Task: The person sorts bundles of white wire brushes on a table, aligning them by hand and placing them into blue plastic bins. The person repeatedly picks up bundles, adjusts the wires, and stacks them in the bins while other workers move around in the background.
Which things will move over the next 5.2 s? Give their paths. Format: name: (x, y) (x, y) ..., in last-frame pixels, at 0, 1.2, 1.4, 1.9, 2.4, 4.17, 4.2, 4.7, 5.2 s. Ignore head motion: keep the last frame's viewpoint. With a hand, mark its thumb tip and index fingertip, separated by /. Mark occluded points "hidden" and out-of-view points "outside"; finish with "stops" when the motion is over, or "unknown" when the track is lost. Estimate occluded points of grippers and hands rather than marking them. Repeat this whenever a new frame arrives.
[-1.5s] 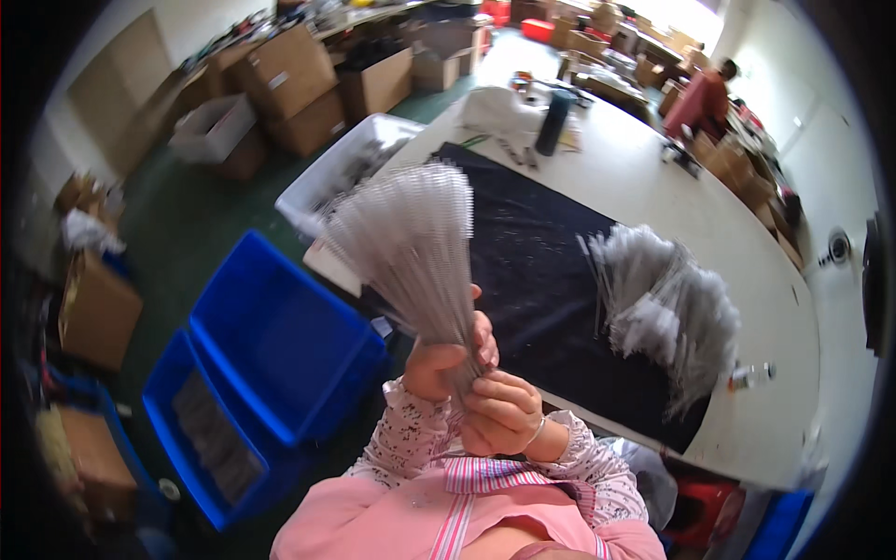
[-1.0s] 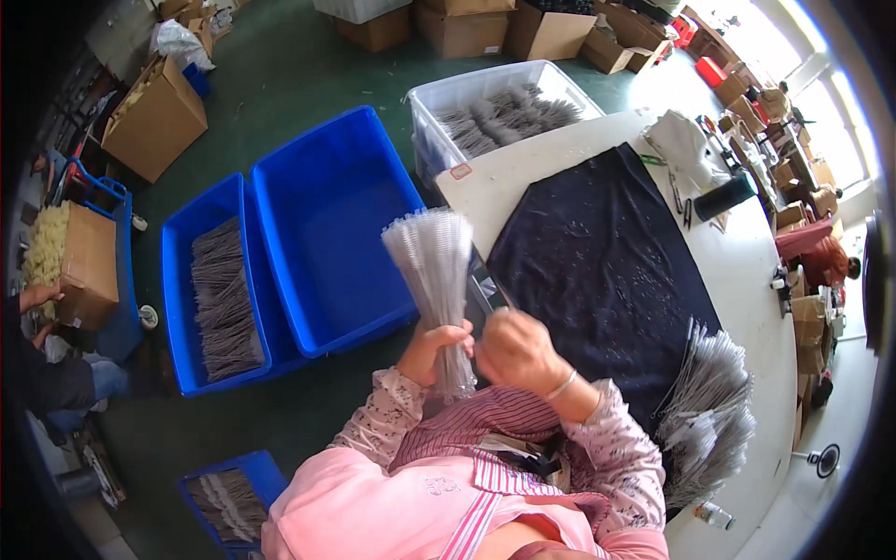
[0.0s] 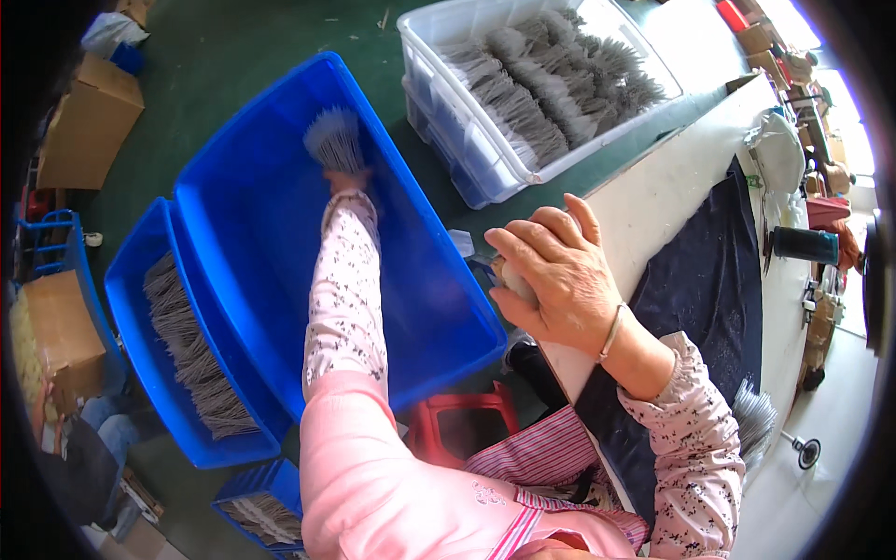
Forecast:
bundle of white wire brushes: (337, 151) (342, 168) stops
bundle of white wire brushes: hidden (724, 460) (724, 460) (722, 438) (712, 425) (735, 459) (736, 463) (748, 508) (736, 524)
left hand: (373, 168)/(328, 173) (415, 330)/(384, 302) (433, 371)/(411, 343) (687, 450)/(694, 430) (714, 465)/(720, 452) (724, 456)/(730, 435) (725, 456)/(730, 435) (728, 448)/(735, 442) (726, 477)/(722, 483)
right hand: (507, 294)/(495, 236) (455, 354)/(451, 322) (625, 483)/(623, 460) (754, 441)/(743, 441) (742, 421)/(743, 419) (752, 454)/(754, 449) (752, 458)/(756, 452) (759, 506)/(767, 501) (742, 526)/(751, 520)

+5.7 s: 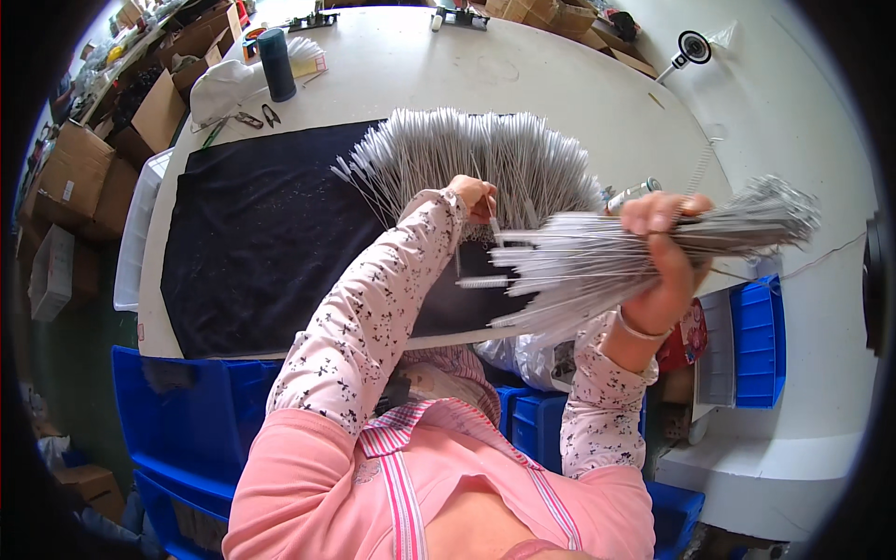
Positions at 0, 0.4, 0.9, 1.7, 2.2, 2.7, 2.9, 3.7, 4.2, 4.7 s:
bundle of white wire brushes: (644, 249) (568, 204) (292, 223) (267, 223) (267, 230) (305, 206) (315, 202) (313, 183) (301, 208) (301, 201)
left hand: (489, 184)/(495, 190) (458, 159)/(450, 173) (323, 226)/(303, 187) (285, 203)/(280, 190) (287, 220)/(286, 211) (314, 207)/(289, 182) (317, 209)/(295, 188) (301, 199)/(299, 174) (297, 213)/(279, 189) (308, 219)/(299, 195)
right hand: (653, 238)/(687, 205) (555, 181)/(578, 143) (279, 247)/(278, 212) (278, 269)/(267, 214) (289, 266)/(280, 213) (326, 219)/(320, 203) (329, 206)/(326, 196) (323, 180)/(326, 171) (309, 214)/(305, 192) (312, 194)/(322, 177)

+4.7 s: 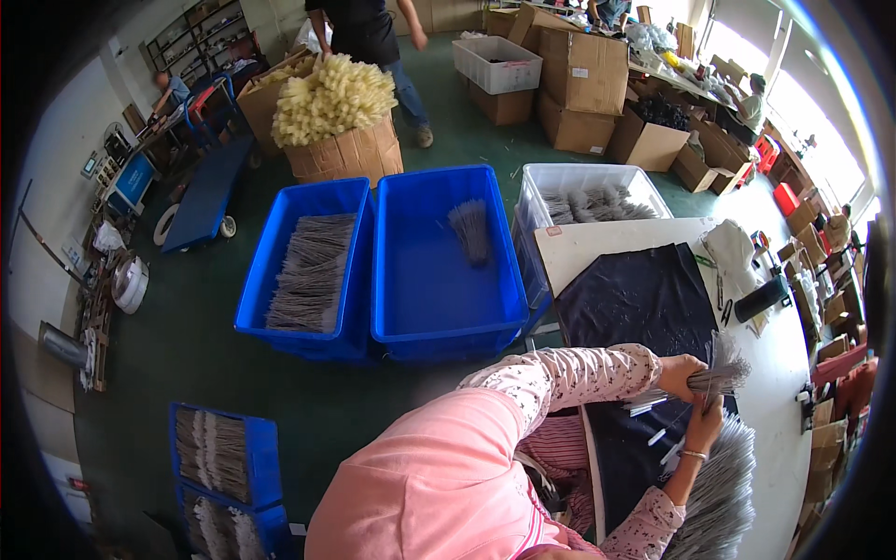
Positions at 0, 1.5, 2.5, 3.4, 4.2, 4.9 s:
bundle of white wire brushes: (696, 388) (682, 409) (683, 418) (683, 412) (703, 418) (681, 466)
left hand: (690, 403)/(703, 387) (704, 413)/(713, 396) (702, 440)/(721, 410) (708, 424)/(730, 396) (717, 440)/(726, 424) (630, 514)/(634, 517)
right hand: (701, 394)/(710, 395) (676, 411)/(684, 404) (730, 392)/(722, 383) (714, 362)/(706, 358) (707, 442)/(681, 453) (678, 460)/(664, 450)

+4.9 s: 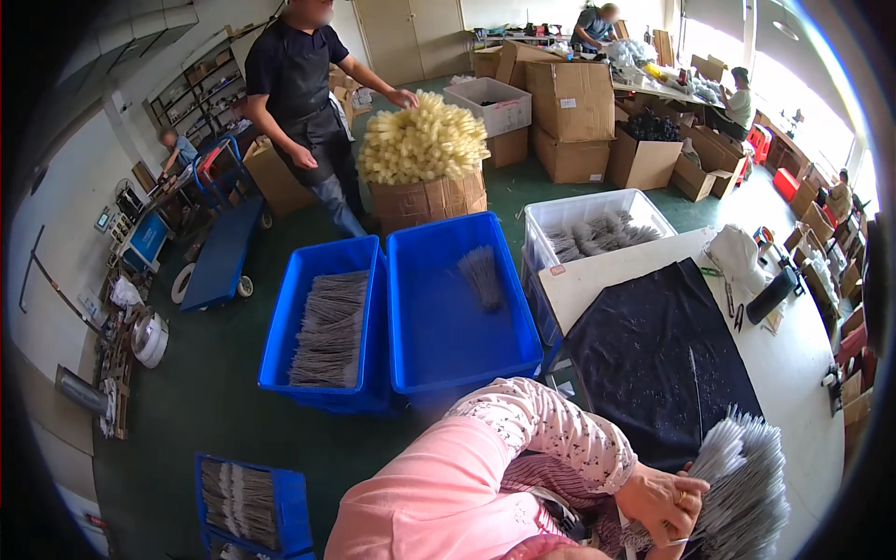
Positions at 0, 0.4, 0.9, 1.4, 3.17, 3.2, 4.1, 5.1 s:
bundle of white wire brushes: (703, 479) (706, 464) (704, 474) (690, 458) (665, 406) (660, 407) (656, 413) (658, 424)
left hand: (654, 532)/(657, 534) (651, 515)/(683, 476) (630, 527)/(643, 517) (627, 515)/(648, 496) (621, 475)/(635, 456) (618, 474)/(633, 453) (615, 473)/(630, 450) (612, 483)/(629, 455)
right hand: (700, 473)/(686, 466) (689, 471)/(703, 446) (677, 498)/(693, 455) (669, 480)/(677, 442) (674, 440)/(670, 432) (671, 438)/(668, 430) (676, 439)/(671, 429) (663, 441)/(660, 427)

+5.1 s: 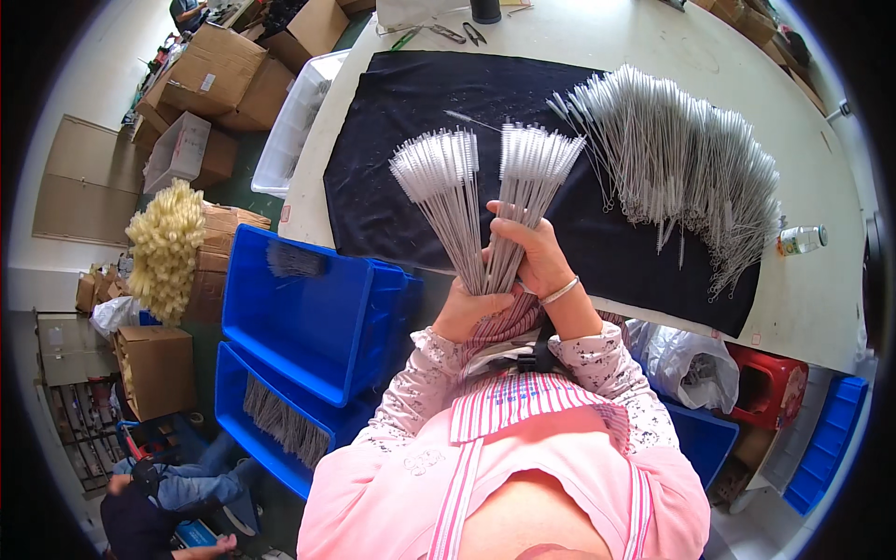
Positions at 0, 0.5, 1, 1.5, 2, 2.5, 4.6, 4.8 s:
bundle of white wire brushes: (484, 207) (498, 209) (507, 217) (512, 217) (533, 212) (522, 220) (377, 99) (405, 85)
single white wire brush: (477, 122) (477, 122) (477, 122) (477, 122) (477, 122) (477, 122) (518, 149) (550, 203)
left hand: (512, 297)/(503, 252) (512, 293)/(495, 247) (494, 266)/(502, 262) (496, 267)/(494, 255) (525, 263)/(513, 250) (536, 301)/(535, 283) (380, 131)/(344, 120) (432, 131)/(392, 89)
right hand: (501, 220)/(491, 205) (501, 225)/(493, 216) (509, 220)/(498, 210) (520, 216)/(506, 211) (554, 209)/(510, 206) (527, 213)/(497, 201) (542, 177)/(536, 166) (575, 244)/(567, 230)

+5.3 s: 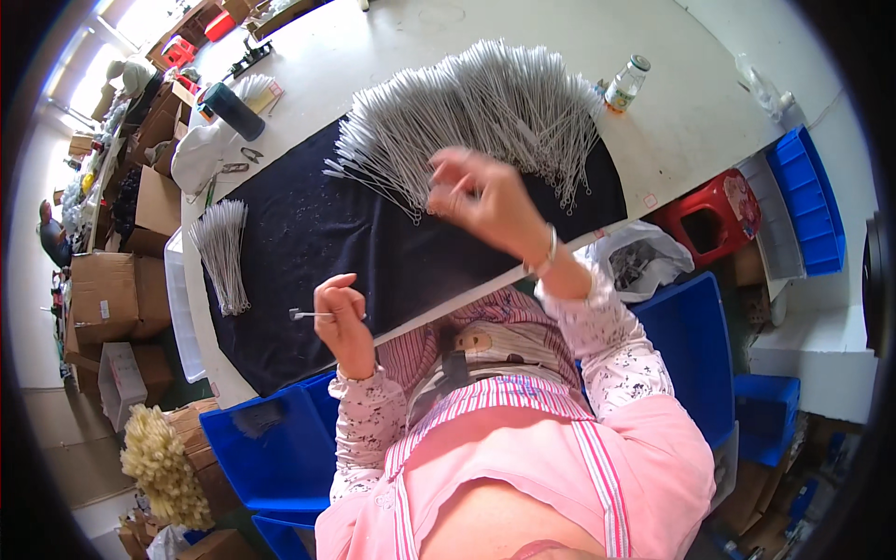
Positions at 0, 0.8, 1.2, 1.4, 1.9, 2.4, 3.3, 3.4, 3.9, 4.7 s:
single white wire brush: (325, 315) (360, 283) (380, 216) hidden hidden hidden hidden hidden hidden hidden
small bunch of white wire brushes: hidden (507, 119) (396, 198) (374, 233) (351, 279) (350, 292) (343, 303) (342, 305) (342, 302) (344, 295)
few white wire brushes: hidden hidden hidden hidden hidden hidden hidden hidden (458, 165) (479, 176)
left hand: (329, 287)/(351, 277) (348, 252)/(369, 247) (365, 186)/(368, 161) (318, 213)/(348, 207) (305, 256)/(328, 246) (311, 268)/(330, 261) (322, 280)/(338, 276) (320, 281)/(336, 278) (320, 278)/(334, 275) (320, 266)/(336, 262)
right hand: (432, 202)/(438, 172) (514, 133)/(520, 130) (456, 192)/(469, 192) (455, 218)/(464, 209) (491, 178)/(495, 175) (479, 168)/(486, 176) (426, 184)/(453, 147) (430, 186)/(452, 164) (438, 175)/(458, 164) (470, 189)/(477, 185)

